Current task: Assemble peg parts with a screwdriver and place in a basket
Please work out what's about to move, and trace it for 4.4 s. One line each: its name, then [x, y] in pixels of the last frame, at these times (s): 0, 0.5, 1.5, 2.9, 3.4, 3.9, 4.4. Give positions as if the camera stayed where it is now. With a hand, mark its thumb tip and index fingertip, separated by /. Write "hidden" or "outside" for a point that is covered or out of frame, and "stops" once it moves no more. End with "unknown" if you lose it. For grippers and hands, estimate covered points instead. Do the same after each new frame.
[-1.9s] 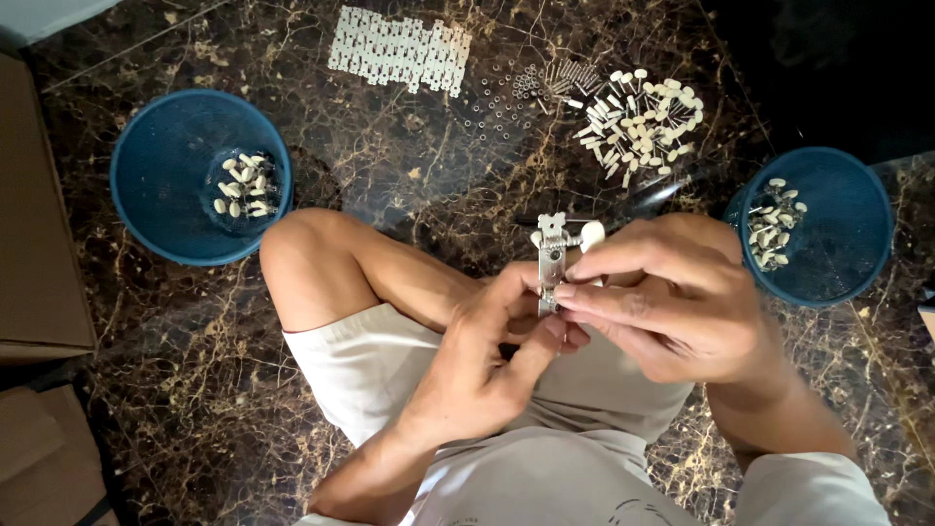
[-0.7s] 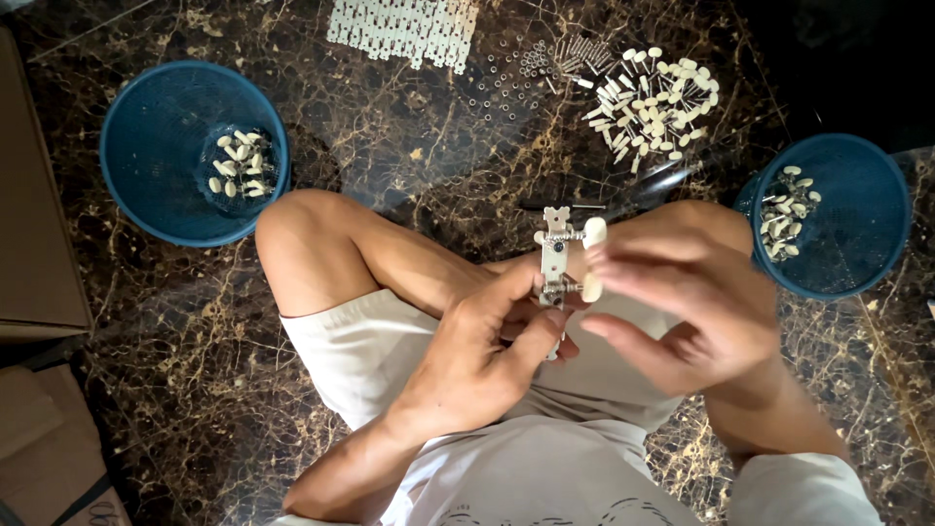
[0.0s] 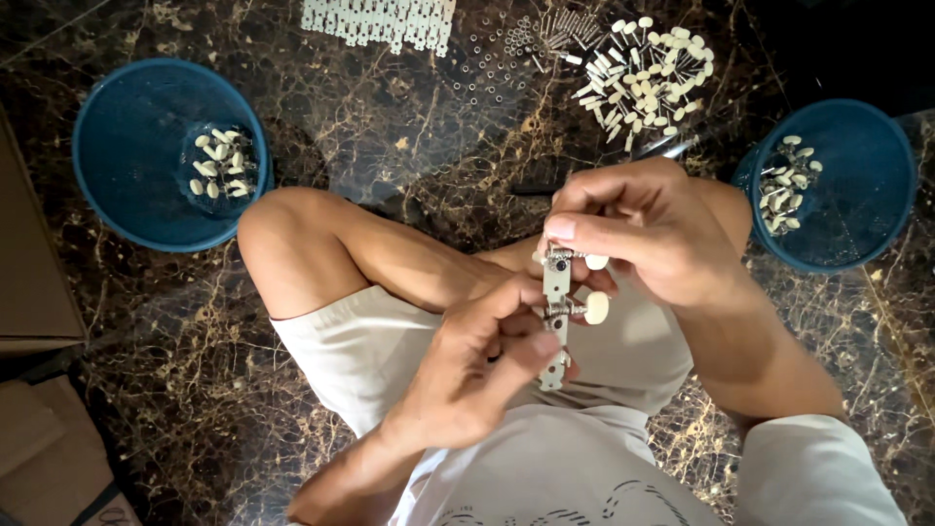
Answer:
metal tuning peg plate with cream knobs: [555, 308] [544, 295] [447, 251] [458, 261] [459, 259] [491, 277] [496, 284]
small metal gear: hidden hidden hidden hidden [552, 94] [596, 237] [596, 246]
left hand: [554, 335]/[558, 327] [534, 307]/[563, 305] [439, 269]/[462, 260] [451, 275]/[480, 267] [450, 277]/[484, 261] [483, 298]/[512, 280] [487, 307]/[516, 291]
right hand: [550, 226]/[551, 254] [539, 209]/[545, 238] [572, 292]/[555, 291] [582, 73]/[578, 64] [547, 102]/[554, 98] [558, 258]/[598, 224] [558, 255]/[596, 230]

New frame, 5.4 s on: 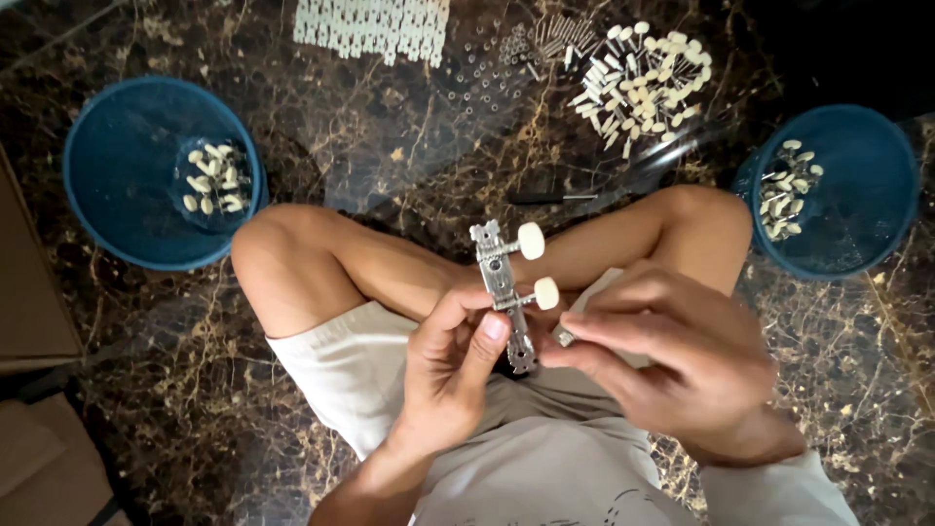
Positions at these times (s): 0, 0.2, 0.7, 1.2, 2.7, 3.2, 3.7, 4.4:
metal tuning peg plate with cream knobs: [505, 298] [514, 302] [517, 308] [532, 307] [527, 288] [520, 294] [518, 298] [426, 309]
small metal gear: [562, 336] [553, 337] [550, 328] [547, 318] [536, 293] [530, 302] [524, 312] [430, 319]
left hand: [502, 324]/[516, 298] [512, 332]/[522, 307] [524, 340]/[526, 319] [518, 334]/[526, 314] [514, 319]/[507, 305] [522, 337]/[525, 272] [516, 338]/[521, 279] [428, 339]/[433, 293]
right hand: [542, 359]/[567, 312] [548, 343]/[554, 316] [565, 362]/[551, 321] [550, 339]/[559, 319] [536, 354]/[550, 293] [529, 351]/[533, 315] [524, 370]/[569, 298] [535, 145]/[535, 139]

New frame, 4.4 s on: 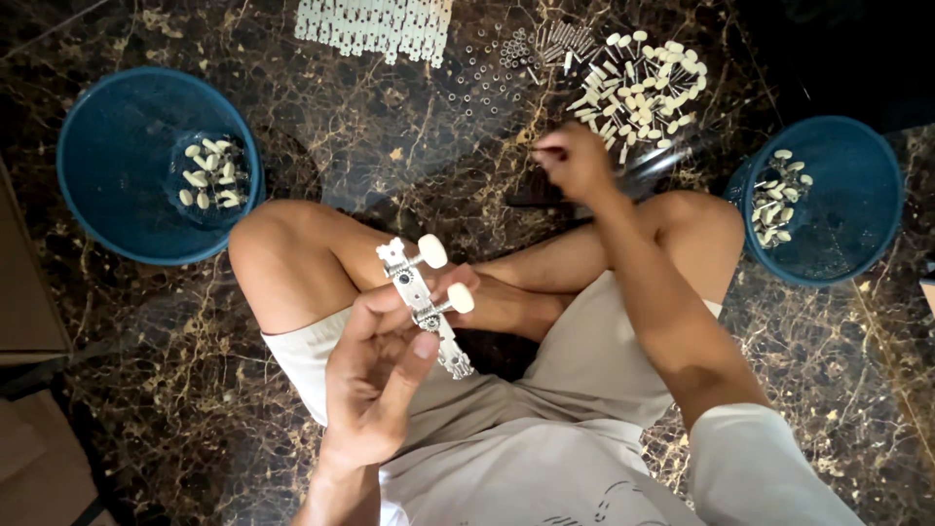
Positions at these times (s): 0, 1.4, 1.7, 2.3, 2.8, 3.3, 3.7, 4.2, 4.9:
metal tuning peg plate with cream knobs: [425, 311] [524, 321] [524, 328] [534, 328] stops
small metal gear: [430, 321] [528, 332] [527, 339] hidden hidden [538, 343] stops
left hand: [428, 341]/[433, 295] [522, 358]/[529, 304] [524, 368]/[529, 318] [533, 369]/[534, 314] [533, 364]/[540, 313] stops
right hand: [532, 151]/[532, 146] [558, 353]/[574, 312] [542, 349]/[556, 338] [542, 358]/[535, 350] [548, 361]/[539, 352] [554, 349]/[564, 316] [546, 336]/[551, 329] [565, 348]/[569, 340] [681, 278]/[632, 292]

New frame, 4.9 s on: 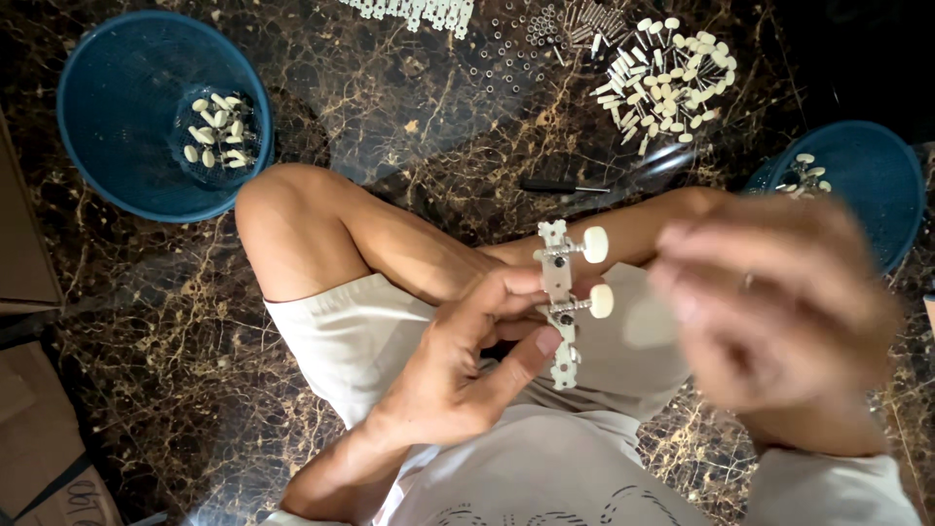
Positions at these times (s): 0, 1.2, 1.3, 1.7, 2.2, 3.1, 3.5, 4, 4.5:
metal tuning peg plate with cream knobs: [560, 305] [562, 306] [567, 309] [564, 312] [565, 314] [568, 298] [570, 299] [575, 304] [579, 309]
black-handled screwdriver: [564, 187] [811, 352] [783, 354] [763, 359] [754, 356] [703, 436] [703, 406] [729, 389] [708, 424]
small metal gear: [564, 319] [566, 323] [571, 324] [570, 327] [570, 329] [574, 310] [574, 309] [579, 316] [584, 322]
small black screw: [565, 319] [567, 324] [572, 326] [571, 327] [572, 331] [577, 311] [577, 311] [581, 318] [585, 323]
left hand: [553, 340]/[568, 289] [555, 345]/[568, 285] [559, 348]/[573, 284] [556, 352]/[571, 287] [556, 353]/[571, 289] [564, 333]/[567, 283] [563, 334]/[578, 282] [570, 334]/[584, 287] [574, 340]/[581, 292]
right hand: [720, 266]/[670, 276] [840, 346]/[833, 300] outside/[915, 335] [908, 414]/[869, 328] [882, 392]/[853, 319] outside/[692, 428] [866, 519]/[747, 401] [796, 502]/[864, 437] outside/[822, 507]

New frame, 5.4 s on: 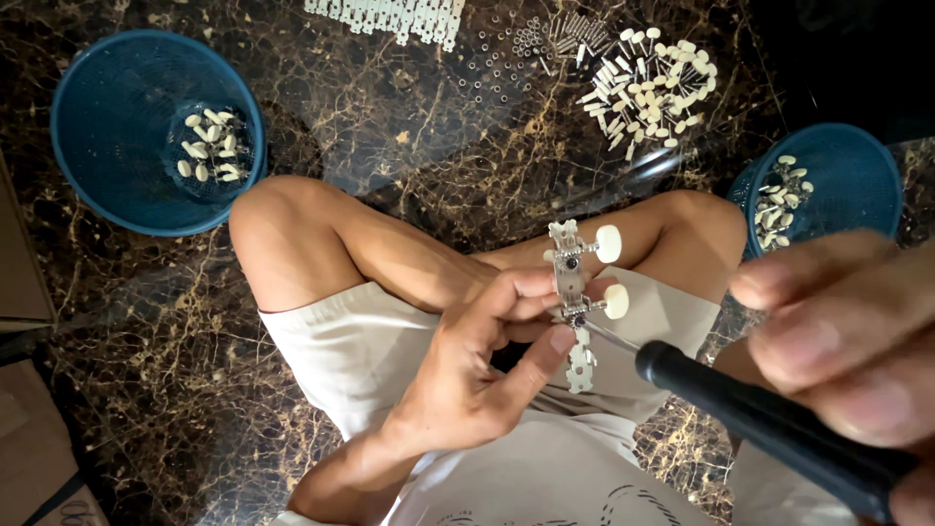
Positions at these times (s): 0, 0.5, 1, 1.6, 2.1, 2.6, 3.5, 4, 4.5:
metal tuning peg plate with cream knobs: [573, 307] [574, 306] [575, 306] [574, 304] [573, 302] [571, 302] [561, 298] [595, 320] [573, 286]
black-handled screwdriver: [723, 397] [723, 390] [727, 395] [728, 390] [709, 395] [702, 398] hidden hidden [635, 319]
left hand: [567, 335]/[574, 289] [568, 335]/[577, 286] [566, 335]/[570, 293] [569, 333]/[575, 287] [569, 335]/[574, 290] [567, 333]/[578, 288] [558, 327]/[564, 283] [583, 348]/[595, 295] [565, 313]/[571, 278]
right hand: [819, 524]/[852, 442] [858, 494]/[830, 415] [841, 508]/[850, 437] [808, 507]/[832, 428] [848, 491]/[825, 449] [847, 517]/[826, 478] unknown

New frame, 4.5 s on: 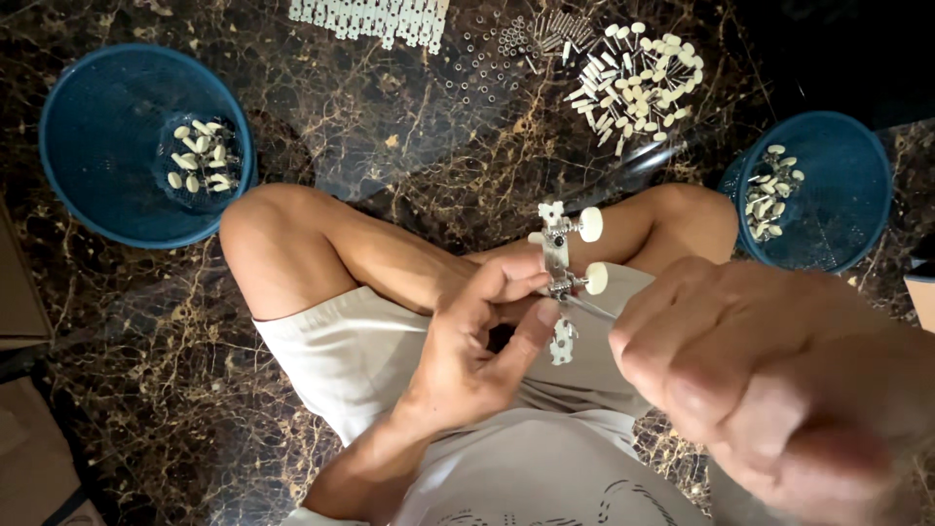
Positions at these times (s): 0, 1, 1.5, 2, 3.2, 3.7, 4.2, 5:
metal tuning peg plate with cream knobs: [558, 283] [558, 285] [559, 285] [579, 297] [606, 319] [605, 305] [601, 301] [556, 312]
black-handled screwdriver: [602, 314] [640, 352] [652, 365] [651, 388] hidden hidden [669, 441] [777, 315]
left hand: [551, 311]/[556, 276] [520, 298]/[552, 285] [523, 296]/[559, 273] [538, 306]/[574, 287] [551, 337]/[606, 322] [555, 331]/[605, 299] [551, 325]/[599, 300] [525, 320]/[544, 320]
right hand: [856, 465]/[757, 463] [776, 506]/[865, 494] [755, 497]/[793, 472] [687, 504]/[757, 511] unknown

